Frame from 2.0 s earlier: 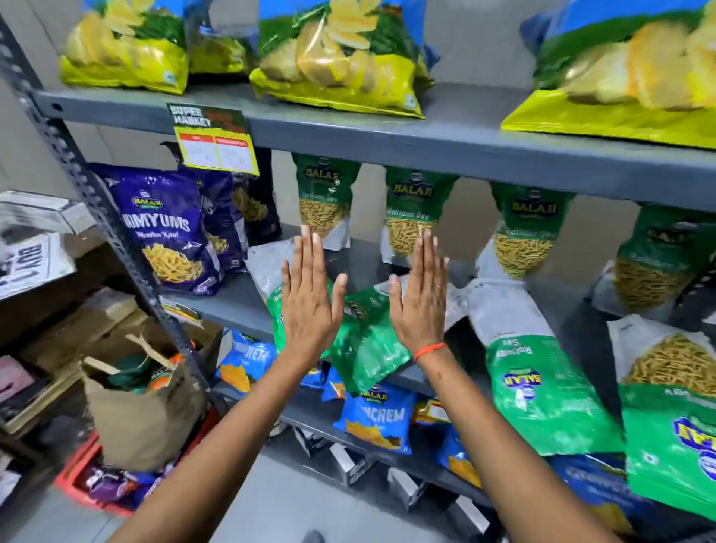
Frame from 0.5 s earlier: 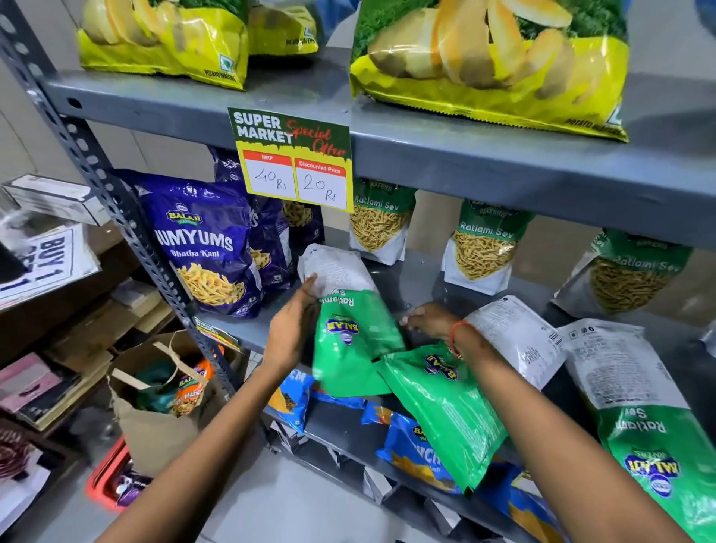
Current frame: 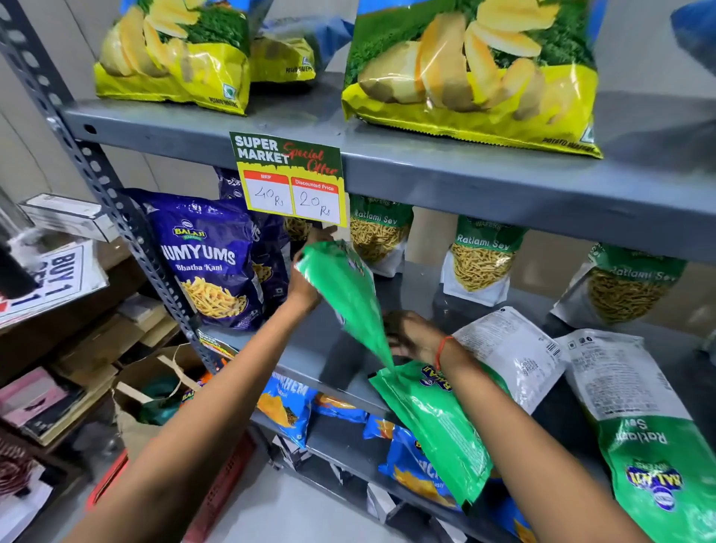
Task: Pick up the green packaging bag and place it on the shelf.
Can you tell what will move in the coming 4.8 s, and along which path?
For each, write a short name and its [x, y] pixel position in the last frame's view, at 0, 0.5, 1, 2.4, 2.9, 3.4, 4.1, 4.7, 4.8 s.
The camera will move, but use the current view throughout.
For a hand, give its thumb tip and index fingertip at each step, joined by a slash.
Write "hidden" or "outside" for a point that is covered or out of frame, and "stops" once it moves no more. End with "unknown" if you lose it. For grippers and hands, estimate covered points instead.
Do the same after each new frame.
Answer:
green Balaji Ratlami Sev bag: [345, 293] [364, 273] [357, 266] [330, 276] stops
green Balaji Ratlami Sev bag: [461, 394] [461, 394] [461, 394] [460, 395] [475, 400] [511, 311] [505, 293] [488, 308] [488, 310]
left hand: [323, 276]/[328, 271] [324, 260]/[327, 261] [324, 278]/[326, 280] [366, 348]/[375, 331] [443, 359]/[430, 367] [432, 291]/[448, 306] [453, 321]/[445, 306] [444, 350]/[422, 315] [468, 364]/[441, 319]
right hand: [380, 323]/[371, 320] [407, 292]/[397, 284] [361, 310]/[379, 282] [450, 354]/[456, 332] [528, 444]/[526, 385] [559, 338]/[548, 344] [514, 351]/[515, 332] [514, 380]/[518, 358] [538, 386]/[544, 362]

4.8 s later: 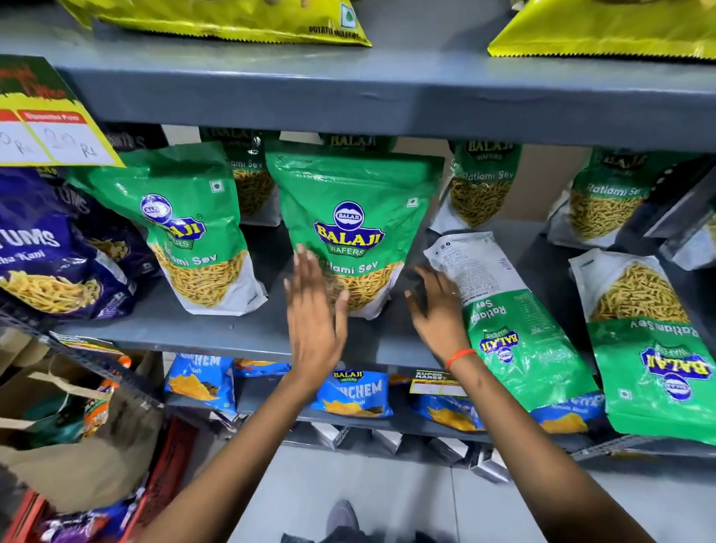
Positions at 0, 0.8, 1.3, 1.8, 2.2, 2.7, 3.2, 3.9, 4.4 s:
green Balaji Ratlami Sev bag: [503, 319] [488, 321] [475, 312] [499, 243] [489, 225] [501, 245] [508, 244] [519, 244] [519, 244]
green Balaji Ratlami Sev bag: [647, 341] [647, 341] [647, 341] [647, 341] [647, 341] [647, 341] [647, 341] [618, 345] [620, 307]
left hand: [341, 290]/[306, 254] [455, 305]/[461, 275] [457, 280]/[465, 291] [447, 240]/[443, 244] [472, 276]/[456, 245] [479, 303]/[455, 271] [498, 303]/[466, 268] [598, 330]/[576, 332] [652, 248]/[648, 243]
right hand: [410, 294]/[414, 272] [535, 290]/[530, 299] [523, 309]/[523, 317] [548, 248]/[549, 253] [508, 283]/[511, 249] [502, 314]/[516, 277] [511, 311]/[519, 277] [671, 316]/[660, 308] [701, 274]/[687, 237]

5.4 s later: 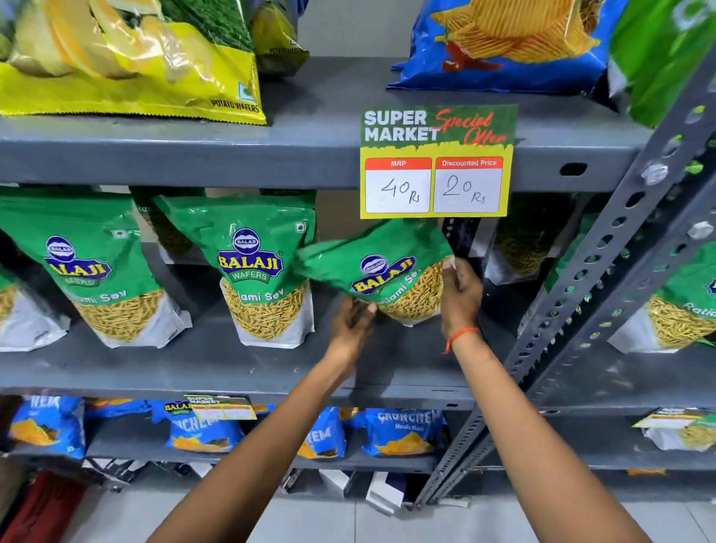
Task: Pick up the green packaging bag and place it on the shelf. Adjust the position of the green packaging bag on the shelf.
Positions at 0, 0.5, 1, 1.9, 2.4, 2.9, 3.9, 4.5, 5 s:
green Balaji Ratlami Sev bag: [255, 269] [255, 269] [255, 269] [255, 269] [255, 269] [255, 269] [273, 274] [270, 271] [287, 278]
green Balaji Ratlami Sev bag: [392, 274] [405, 263] [408, 280] [412, 279] [407, 277] [428, 286] stops
left hand: [375, 308]/[370, 294] [381, 301]/[376, 283] [367, 313]/[370, 307] [364, 305]/[365, 313] [363, 310]/[365, 315] [307, 300]/[313, 288] [224, 296]/[226, 297] [214, 285]/[213, 292] [182, 282]/[180, 275]
right hand: [445, 268]/[437, 263] [438, 286]/[433, 279] [446, 305]/[437, 307] [453, 312]/[447, 313] [449, 315]/[447, 310] [345, 303]/[371, 269] [312, 298]/[312, 293] [320, 285]/[316, 289] [269, 290]/[286, 272]

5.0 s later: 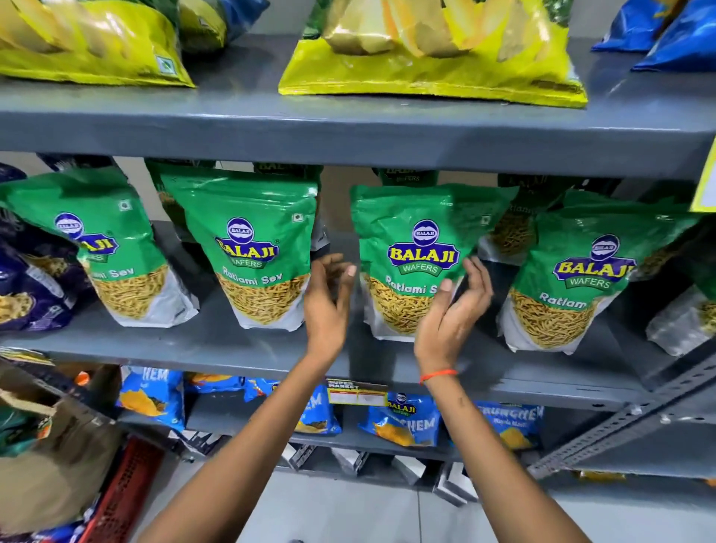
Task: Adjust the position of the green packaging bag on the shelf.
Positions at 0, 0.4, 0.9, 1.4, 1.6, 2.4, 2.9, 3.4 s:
green Balaji Ratlami Sev bag: [110, 251] [110, 251] [110, 251] [110, 251] [110, 251] [124, 257] [139, 252] [138, 252]
green Balaji Ratlami Sev bag: [251, 249] [251, 249] [271, 254] [256, 248] stops
left hand: [349, 268]/[342, 261] [208, 280]/[201, 261] [231, 303]/[240, 295] [168, 271]/[136, 242] [136, 270]/[85, 247] [76, 264]/[68, 268] [99, 279]/[109, 285] [102, 279]/[108, 280]
right hand: [451, 280]/[460, 262] [304, 284]/[313, 271] [272, 306]/[283, 287] [203, 284]/[232, 254] [148, 280]/[165, 251] [179, 273]/[177, 279] [170, 281]/[194, 278] [167, 284]/[189, 279]

